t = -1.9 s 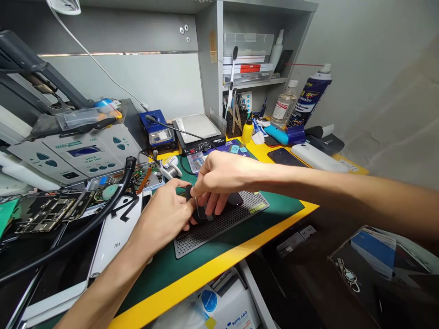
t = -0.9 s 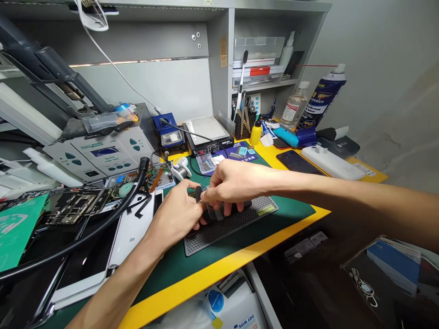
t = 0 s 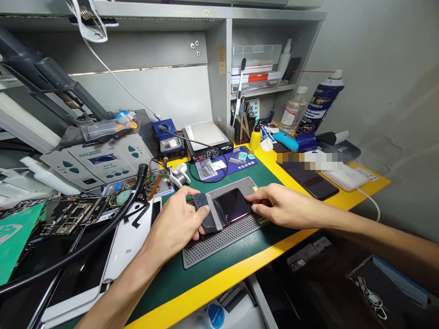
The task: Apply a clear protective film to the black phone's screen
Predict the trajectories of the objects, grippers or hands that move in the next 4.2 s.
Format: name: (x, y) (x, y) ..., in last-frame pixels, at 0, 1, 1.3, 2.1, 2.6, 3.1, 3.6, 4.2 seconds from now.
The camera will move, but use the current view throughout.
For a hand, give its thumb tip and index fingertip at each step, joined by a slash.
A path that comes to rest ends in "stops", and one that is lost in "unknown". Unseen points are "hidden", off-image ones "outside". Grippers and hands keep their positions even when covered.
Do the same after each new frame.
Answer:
black squeegee card with gray edge: (207, 213) (210, 211) (212, 211) (216, 209) (219, 209) (221, 208) stops
left hand: (210, 205)/(202, 196) (211, 204)/(205, 196) (213, 203)/(206, 195) (221, 201)/(210, 192) (222, 200)/(213, 192) (225, 199)/(214, 193) stops
right hand: (254, 211)/(248, 213) (265, 215)/(253, 219) (265, 216)/(247, 212) (261, 233)/(250, 211) (261, 232)/(252, 210) (264, 231)/(254, 212) (265, 232)/(255, 211) (268, 230)/(259, 211)

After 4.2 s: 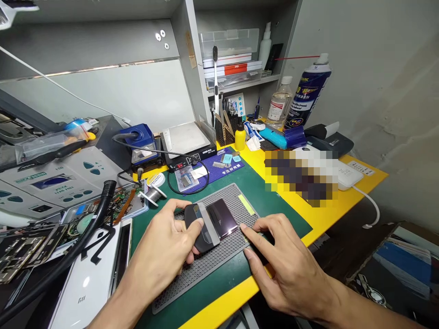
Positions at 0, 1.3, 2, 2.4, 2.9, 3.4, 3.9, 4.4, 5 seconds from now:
black squeegee card with gray edge: (201, 226) (209, 223) (213, 220) (216, 219) (219, 217) (222, 216) (223, 214) (178, 195) (178, 281)
left hand: (206, 216)/(195, 209) (212, 215)/(203, 206) (216, 210)/(207, 206) (219, 207)/(210, 204) (223, 207)/(213, 204) (226, 205)/(215, 202) (227, 203)/(215, 198) (180, 183)/(165, 176) (177, 251)/(162, 237)
right hand: (254, 251)/(242, 228) (253, 253)/(237, 222) (254, 250)/(235, 220) (255, 251)/(237, 222) (254, 251)/(237, 221) (255, 250)/(238, 220) (254, 250)/(241, 216) (265, 242)/(260, 232) (250, 302)/(240, 270)

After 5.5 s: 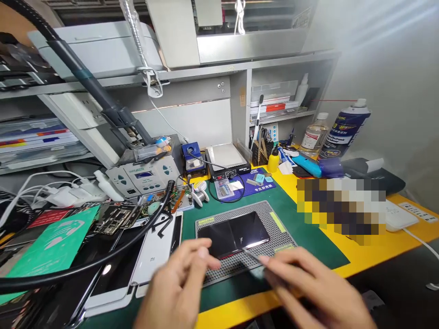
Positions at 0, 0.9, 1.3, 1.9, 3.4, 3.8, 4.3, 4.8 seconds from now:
black squeegee card with gray edge: (259, 263) (256, 231) stops
clear film backing sheet: hidden (216, 241) (216, 241) (214, 240) (221, 230) (228, 228) (236, 227) (242, 224)
right hand: (275, 275)/(261, 263) (256, 224)/(270, 232) (256, 224)/(271, 232) (257, 224)/(272, 230) (258, 225)/(271, 226) (260, 228)/(268, 226) (254, 226)/(262, 228) (253, 225)/(263, 228)

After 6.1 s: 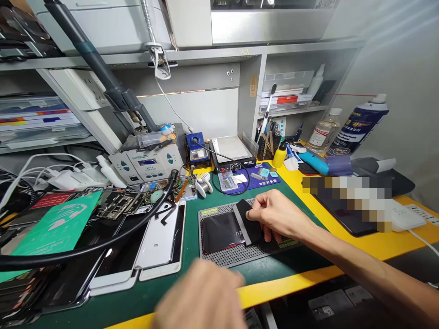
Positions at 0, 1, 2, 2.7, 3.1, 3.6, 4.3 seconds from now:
clear protective film: (227, 228) (227, 228) (224, 230) (227, 228) (231, 226) (239, 222) (241, 218)
left hand: (249, 282)/(254, 272) (194, 224)/(208, 201) (203, 213)/(207, 199) (207, 204)/(210, 193) (221, 200)/(228, 187) (231, 203)/(242, 190) (229, 205)/(243, 196)

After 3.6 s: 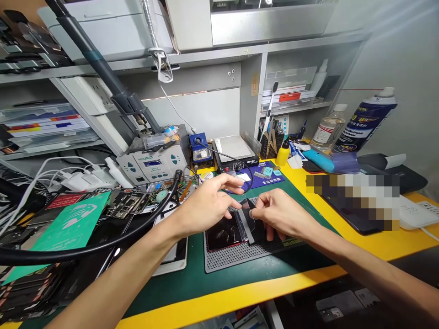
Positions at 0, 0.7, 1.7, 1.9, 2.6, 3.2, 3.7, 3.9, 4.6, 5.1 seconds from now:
black squeegee card with gray edge: (250, 221) (250, 222) (252, 219) (249, 220) (257, 220) (244, 222) (242, 223) (240, 224) (235, 226) (228, 227)
clear protective film: (242, 220) (245, 216) (246, 219) (243, 220) (248, 221) (242, 221) (240, 223) (238, 224) (231, 227) (220, 230)
left hand: (235, 201)/(245, 188) (233, 203)/(246, 194) (232, 207)/(243, 197) (231, 208)/(243, 197) (232, 207)/(241, 198) (290, 299)/(296, 300) (333, 314)/(320, 272) (335, 317)/(317, 260) (336, 314)/(309, 247) (330, 306)/(304, 246)
right hand: (251, 216)/(260, 216) (248, 215)/(256, 217) (253, 214)/(262, 213) (249, 214)/(257, 214) (255, 214)/(265, 214) (245, 219)/(253, 219) (244, 219)/(250, 220) (243, 221)/(249, 220) (238, 221)/(243, 221) (231, 223)/(236, 224)

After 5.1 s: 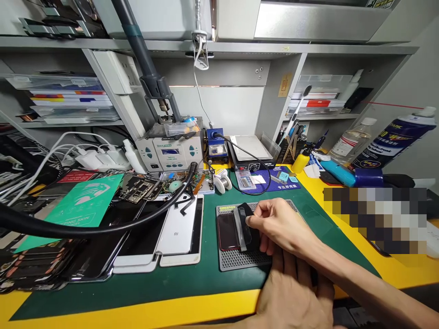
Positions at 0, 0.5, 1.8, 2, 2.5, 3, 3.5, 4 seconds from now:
black squeegee card with gray edge: (246, 228) (241, 228) (235, 229) (234, 229) (232, 229) (231, 230) (230, 230) (238, 206)
clear protective film: (240, 229) (226, 231) (219, 233) stops
left hand: (350, 324)/(322, 257) outside/(319, 250) outside/(316, 255) outside/(318, 256) outside/(318, 256) (339, 324)/(319, 258) outside/(317, 258) (344, 319)/(317, 269)
right hand: (249, 223)/(256, 225) (243, 224)/(250, 226) (238, 223)/(245, 227) (238, 224)/(244, 228) (235, 224)/(242, 228) (233, 224)/(241, 229) (231, 225)/(240, 231) (240, 203)/(243, 210)

